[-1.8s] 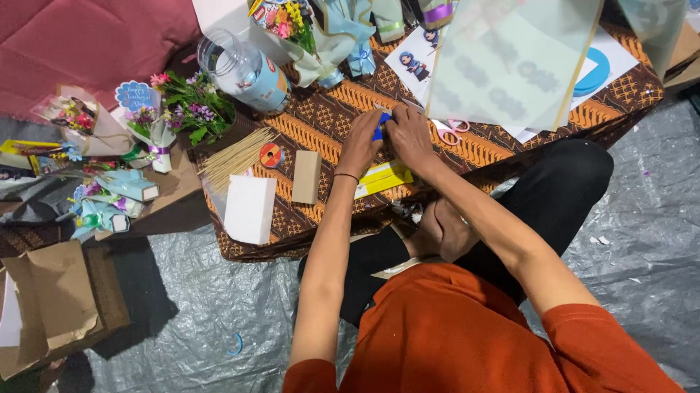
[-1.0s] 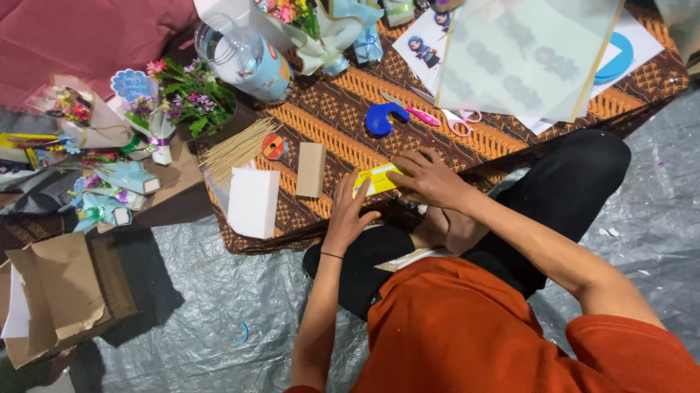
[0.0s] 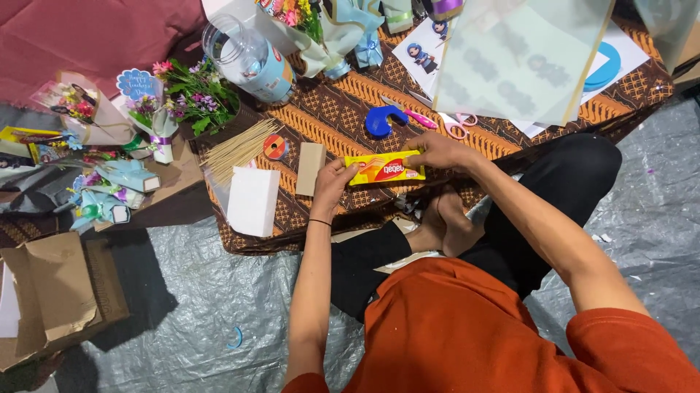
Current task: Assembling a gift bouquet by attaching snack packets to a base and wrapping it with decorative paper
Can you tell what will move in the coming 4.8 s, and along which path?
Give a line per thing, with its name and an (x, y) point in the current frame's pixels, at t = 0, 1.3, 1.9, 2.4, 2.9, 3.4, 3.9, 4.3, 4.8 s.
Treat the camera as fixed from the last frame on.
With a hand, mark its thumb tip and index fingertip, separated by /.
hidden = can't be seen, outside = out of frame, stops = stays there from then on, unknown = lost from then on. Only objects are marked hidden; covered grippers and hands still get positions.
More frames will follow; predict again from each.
thin bamboo skewer: hidden (416, 127) (382, 163) (396, 154) (413, 145) (416, 134) (413, 133) (406, 157) (388, 165)
left hand: (356, 165)/(357, 163) (367, 172)/(377, 161) (363, 183)/(347, 158) (350, 186)/(350, 161) (352, 158)/(360, 159) (352, 158)/(357, 158) (352, 159)/(348, 155) (352, 173)/(350, 165) (351, 174)/(349, 166)
right hand: (407, 163)/(402, 160) (436, 145)/(432, 135) (404, 167)/(400, 159) (410, 186)/(408, 173) (414, 165)/(413, 168) (418, 157)/(424, 166) (416, 155)/(412, 156) (416, 171)/(416, 162) (410, 169)/(404, 163)

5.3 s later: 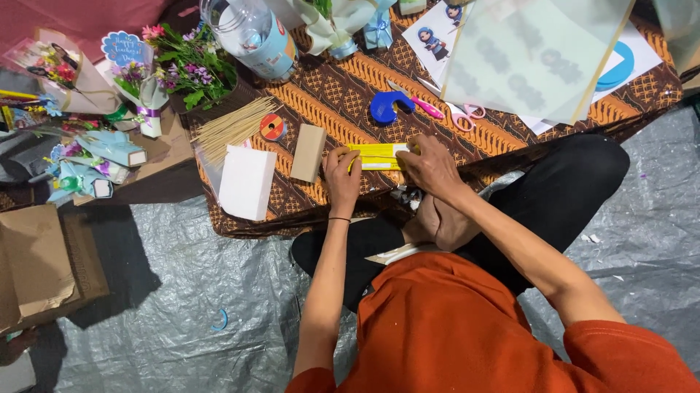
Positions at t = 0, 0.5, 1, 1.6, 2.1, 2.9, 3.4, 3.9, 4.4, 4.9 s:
thin bamboo skewer: (385, 157) (392, 155) (393, 156) (411, 153) stops
blue tape dispenser: (387, 105) (387, 105) (387, 105) (387, 105) (405, 98) (405, 105) stops
left hand: (358, 157)/(359, 150) (356, 157)/(357, 153) (353, 157)/(355, 155) (381, 131)/(375, 110) (398, 127)/(405, 86) (402, 119)/(408, 91) (408, 117)/(410, 95) (411, 121)/(408, 98) (411, 124)/(407, 100) (406, 115)/(407, 107)
right hand: (408, 159)/(400, 156) (413, 154)/(412, 152) (414, 153)/(415, 152) (408, 112)/(404, 111) (408, 108)/(412, 111) (434, 119)/(435, 119) (422, 126)/(430, 128) (422, 118)/(425, 121) (431, 109)/(433, 112) (437, 135)/(439, 128)

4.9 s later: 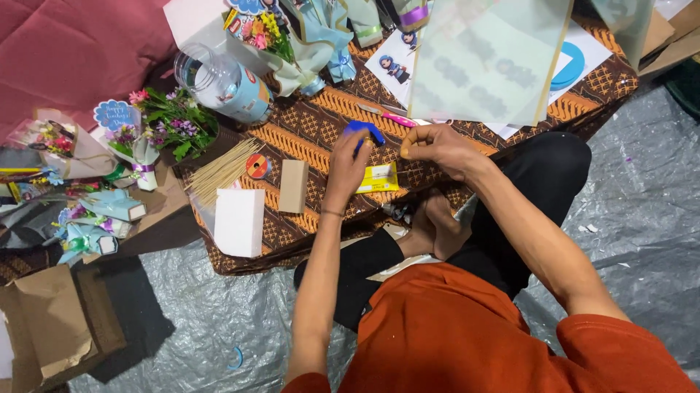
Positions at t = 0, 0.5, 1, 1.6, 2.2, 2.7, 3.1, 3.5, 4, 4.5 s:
left hand: (369, 141)/(371, 133) (357, 179)/(356, 179) (320, 177)/(320, 178) (330, 173)/(332, 170) (328, 174)/(332, 174) (331, 173)/(331, 173) (331, 173)/(322, 167) (334, 177)/(335, 175) (334, 176)/(335, 173) (340, 177)/(334, 173)
right hand: (399, 157)/(400, 150) (365, 181)/(365, 176) (345, 187)/(346, 155) (349, 185)/(354, 173) (347, 186)/(349, 176) (345, 184)/(344, 180) (349, 184)/(348, 180) (345, 183)/(348, 176) (346, 178)/(355, 170) (350, 184)/(353, 179)

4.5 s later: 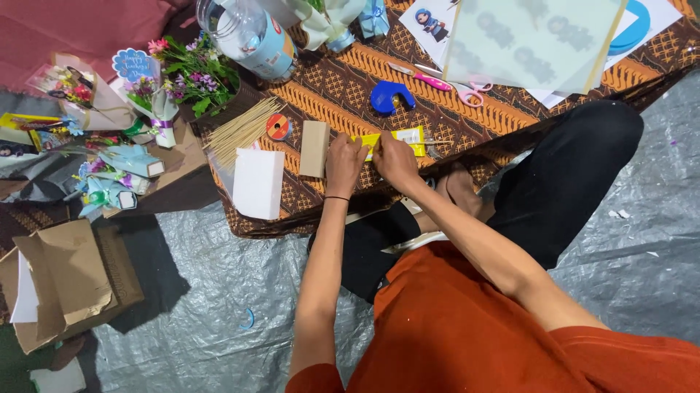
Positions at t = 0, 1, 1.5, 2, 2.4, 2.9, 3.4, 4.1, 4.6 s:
left hand: (368, 145)/(362, 141) (369, 147)/(362, 137) (393, 141)/(384, 123) (405, 121)/(403, 70) (390, 114)/(402, 73) (385, 117)/(402, 75) (388, 116)/(402, 79) (393, 107)/(403, 73) (420, 109)/(415, 104)
right hand: (378, 155)/(381, 149) (431, 139)/(434, 135) (434, 117)/(433, 115) (415, 101)/(412, 102) (407, 98)/(410, 105) (415, 112)/(410, 117) (426, 118)/(425, 115) (441, 96)/(438, 97) (441, 121)/(440, 119)

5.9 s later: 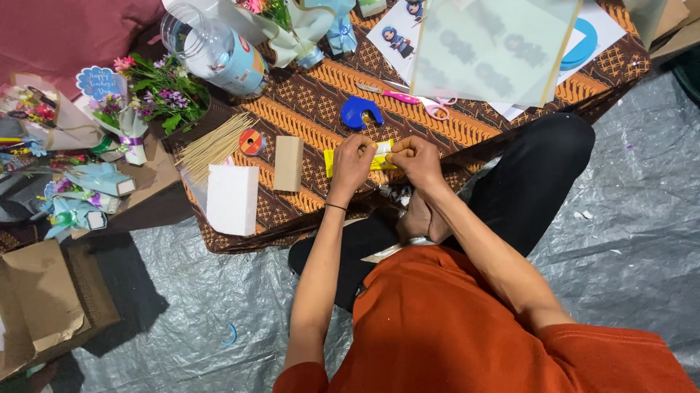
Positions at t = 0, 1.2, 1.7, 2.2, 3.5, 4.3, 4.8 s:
thin bamboo skewer: hidden hidden hidden hidden (379, 154) (370, 166) (363, 160)
left hand: (373, 147)/(373, 149) (373, 150)/(373, 155) (373, 148)/(368, 150) (382, 151)/(380, 161) (326, 163)/(316, 158) (323, 151)/(317, 145) (349, 156)/(344, 151)
right hand: (392, 157)/(395, 148) (389, 158)/(394, 156) (393, 156)/(404, 159) (392, 156)/(403, 159) (417, 162)/(416, 159) (400, 174)/(401, 172) (396, 177)/(394, 174)

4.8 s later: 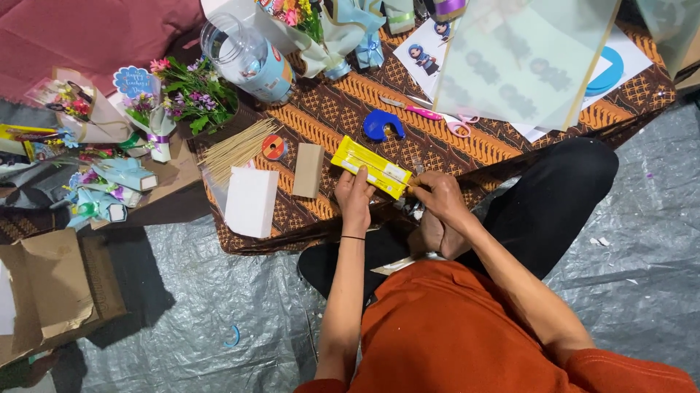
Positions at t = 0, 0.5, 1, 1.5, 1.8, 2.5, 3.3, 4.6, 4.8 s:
thin bamboo skewer: (382, 172) (382, 171) (395, 166) stops
left hand: (367, 167)/(362, 162) (351, 163)/(338, 158) (344, 176)/(334, 166) (378, 136)/(381, 106) (377, 138)/(387, 112) (375, 139)/(385, 112) (382, 140)/(385, 117) stops
right hand: (412, 191)/(411, 188) (414, 183)/(415, 182) (424, 148)/(423, 148) (399, 135)/(395, 136) (394, 134)/(397, 133) (394, 138)/(397, 143) (409, 148)/(420, 147) (405, 137)/(423, 126) (408, 135)/(417, 136)

